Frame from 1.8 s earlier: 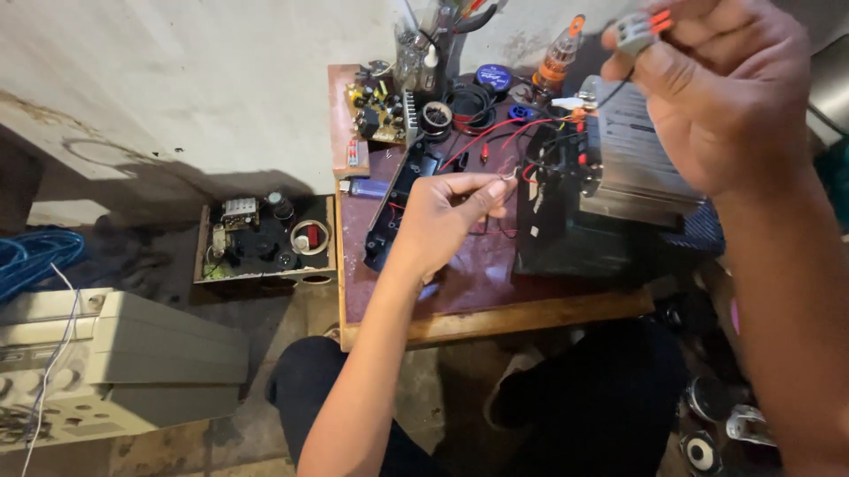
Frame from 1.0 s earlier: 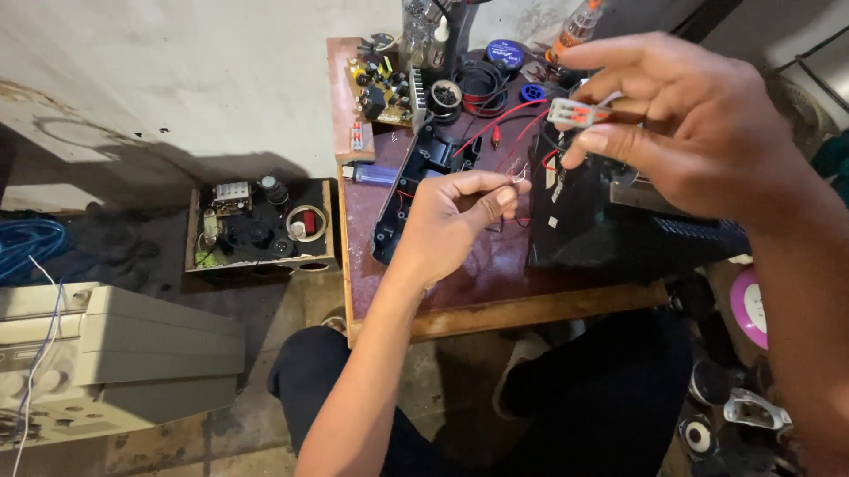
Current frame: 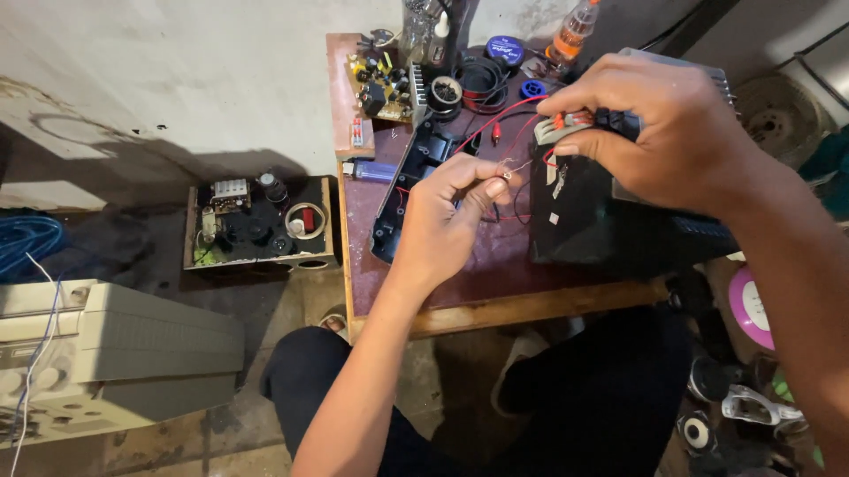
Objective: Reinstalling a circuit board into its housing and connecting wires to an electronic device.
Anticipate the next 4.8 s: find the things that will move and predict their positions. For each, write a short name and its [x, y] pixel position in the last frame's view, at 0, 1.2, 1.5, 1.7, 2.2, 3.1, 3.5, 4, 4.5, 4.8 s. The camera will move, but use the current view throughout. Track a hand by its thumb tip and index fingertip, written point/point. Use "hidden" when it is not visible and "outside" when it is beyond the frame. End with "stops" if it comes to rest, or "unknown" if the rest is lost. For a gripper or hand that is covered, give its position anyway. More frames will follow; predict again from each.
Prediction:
grey lever wire connector with orange levers: [562, 126] [548, 150] [548, 157] [543, 156] [540, 160] [540, 162] [542, 166] [540, 167] [538, 159] [537, 160]
left hand: [497, 179]/[511, 188] [503, 180]/[517, 182] [508, 186]/[515, 171] [508, 190]/[508, 172] [507, 189]/[505, 174] [504, 187]/[506, 173] [507, 188]/[507, 174] [505, 188]/[506, 176] [505, 190]/[510, 173] [505, 189]/[512, 172]
right hand: [553, 141]/[547, 109] [548, 162]/[542, 152] [544, 173]/[542, 160] [545, 178]/[533, 142] [542, 175]/[543, 155] [538, 169]/[529, 131] [538, 171]/[531, 143] [534, 181]/[531, 146] [534, 171]/[540, 151] [532, 171]/[542, 152]

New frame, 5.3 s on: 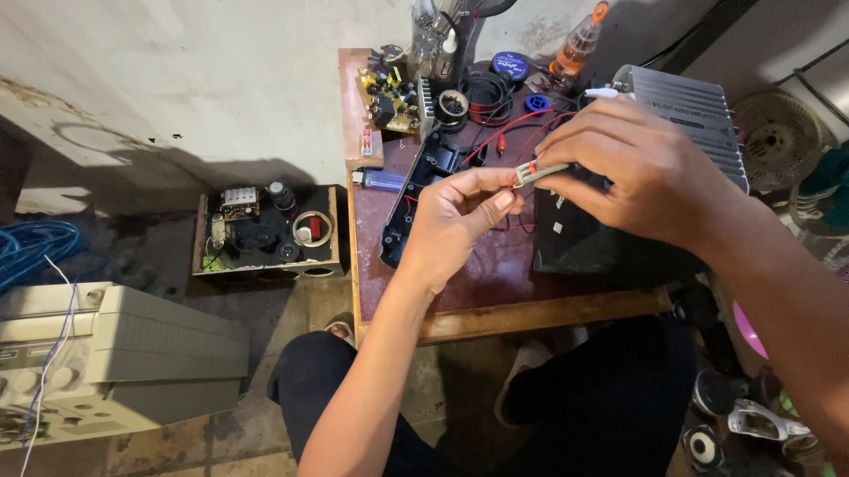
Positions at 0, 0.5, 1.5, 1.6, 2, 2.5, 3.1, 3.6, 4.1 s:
grey lever wire connector with orange levers: [539, 171] [531, 170] [524, 172] [524, 172] [521, 175] [527, 170] [536, 172] stops
left hand: [511, 199]/[517, 178] [511, 197]/[517, 179] [512, 198]/[514, 179] [513, 199]/[516, 181] [513, 200]/[515, 184] [515, 199]/[520, 194] [503, 180]/[515, 173] [512, 185]/[518, 183] [508, 198]/[527, 187]
right hand: [536, 182]/[547, 166] [540, 175]/[538, 162] [538, 162]/[534, 170] [538, 164]/[534, 172] [550, 156]/[530, 169] [538, 167]/[543, 165] [538, 167]/[537, 157] [538, 164]/[540, 165] [539, 160]/[543, 163]

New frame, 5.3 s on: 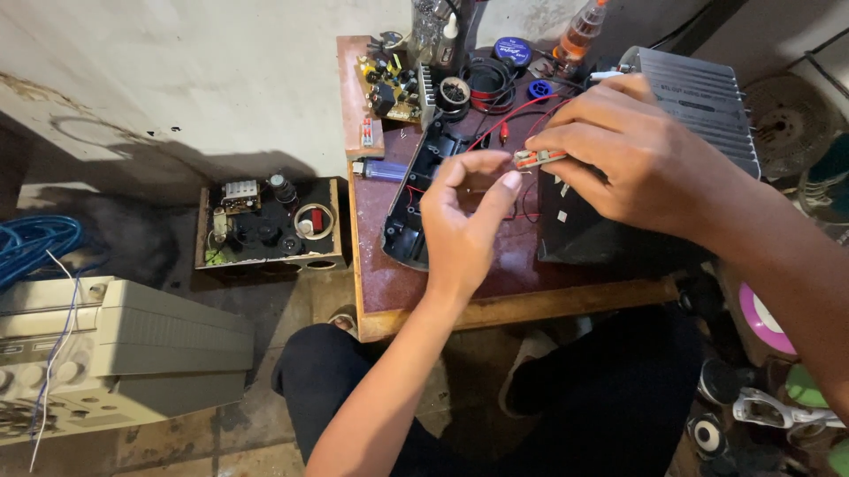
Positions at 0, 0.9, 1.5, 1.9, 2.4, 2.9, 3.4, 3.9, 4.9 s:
left hand: [509, 178]/[508, 164] [497, 180]/[501, 190] [498, 180]/[502, 190] [503, 177]/[510, 183] [507, 182]/[518, 183] [513, 178]/[515, 175] [515, 178]/[515, 173] [514, 178]/[516, 174] [507, 179]/[516, 164]
right hand: [546, 157]/[536, 148] [548, 162]/[554, 157] [551, 160]/[550, 157] [546, 162]/[547, 155] [551, 156]/[546, 156] [548, 156]/[547, 154] [548, 163]/[537, 161] [544, 160]/[535, 159] [567, 135]/[530, 160]

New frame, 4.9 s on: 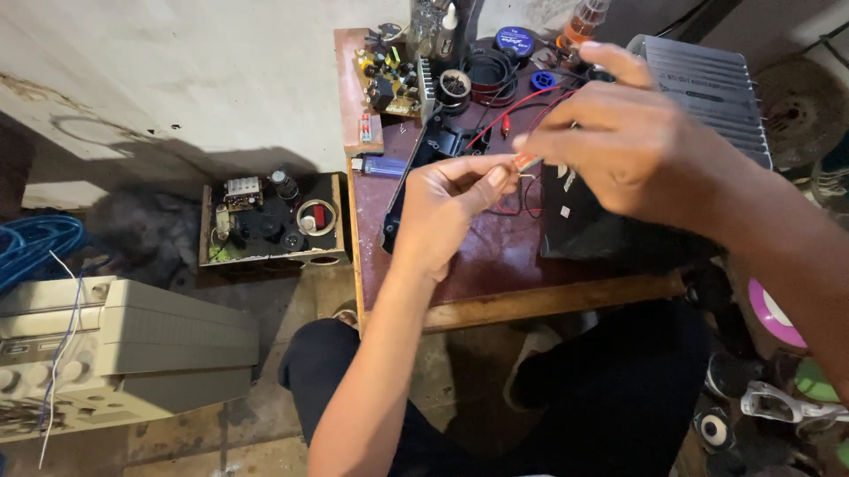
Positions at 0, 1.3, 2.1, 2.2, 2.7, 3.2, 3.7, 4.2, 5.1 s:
grey lever wire connector with orange levers: [527, 160] [543, 183] [545, 188] [547, 189] [556, 194] [571, 201] stops
black plastic housing with circuit boards: [422, 166] [441, 189] [444, 179] [444, 179] [448, 179] [448, 193] [451, 184] [452, 185] [441, 196]
left hand: [506, 175]/[515, 158] [425, 177]/[419, 149] [483, 247]/[390, 142] [491, 260]/[400, 150] [456, 229]/[394, 155] [456, 261]/[387, 184] [466, 256]/[373, 173] [473, 248]/[386, 177] [487, 278]/[379, 207]
right hand: [567, 128]/[529, 155] [586, 159]/[549, 174] [545, 182]/[568, 180] [546, 184]/[569, 181] [540, 275]/[541, 249] [469, 268]/[470, 237] [474, 243]/[490, 207] [477, 243]/[494, 189] [500, 217]/[449, 178]

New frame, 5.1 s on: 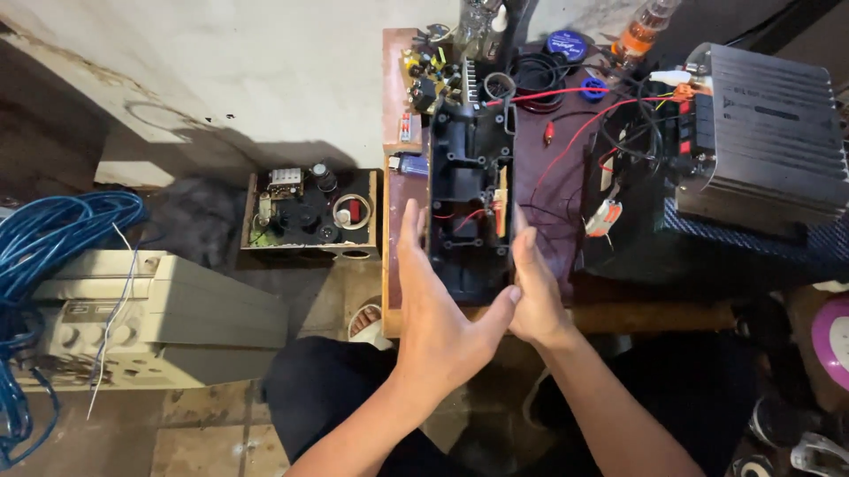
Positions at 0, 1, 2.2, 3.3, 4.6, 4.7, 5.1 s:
black plastic housing with circuit boards: [472, 201] [495, 221] [503, 230] stops
left hand: [512, 289]/[410, 208] [459, 217]/[456, 191] [464, 222]/[464, 193] stops
right hand: [532, 228]/[483, 185] [567, 247]/[498, 234] [567, 261]/[502, 219] [563, 265]/[501, 227] stops

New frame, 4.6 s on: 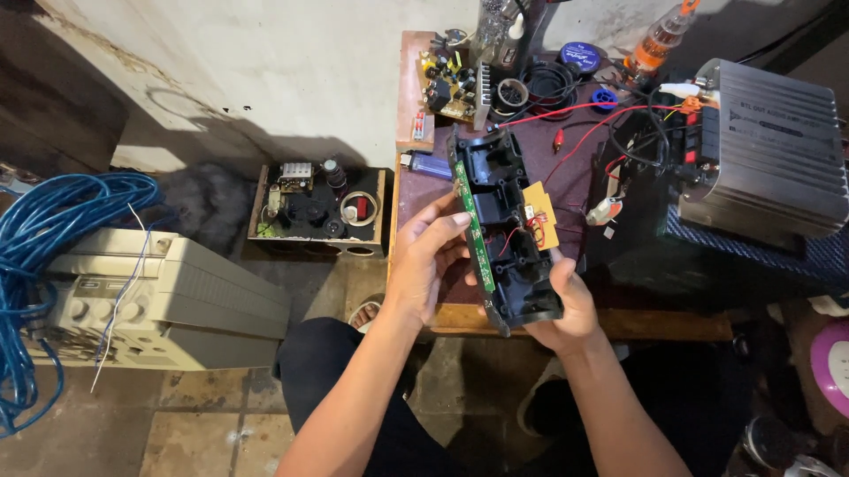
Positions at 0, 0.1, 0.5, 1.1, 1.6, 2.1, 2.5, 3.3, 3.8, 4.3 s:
left hand: [467, 222]/[470, 193] [468, 219]/[471, 191] [468, 219]/[469, 191] [467, 221]/[470, 193] [469, 220]/[472, 192] [469, 220]/[469, 191] [469, 221]/[469, 192] [485, 230]/[479, 192] stops

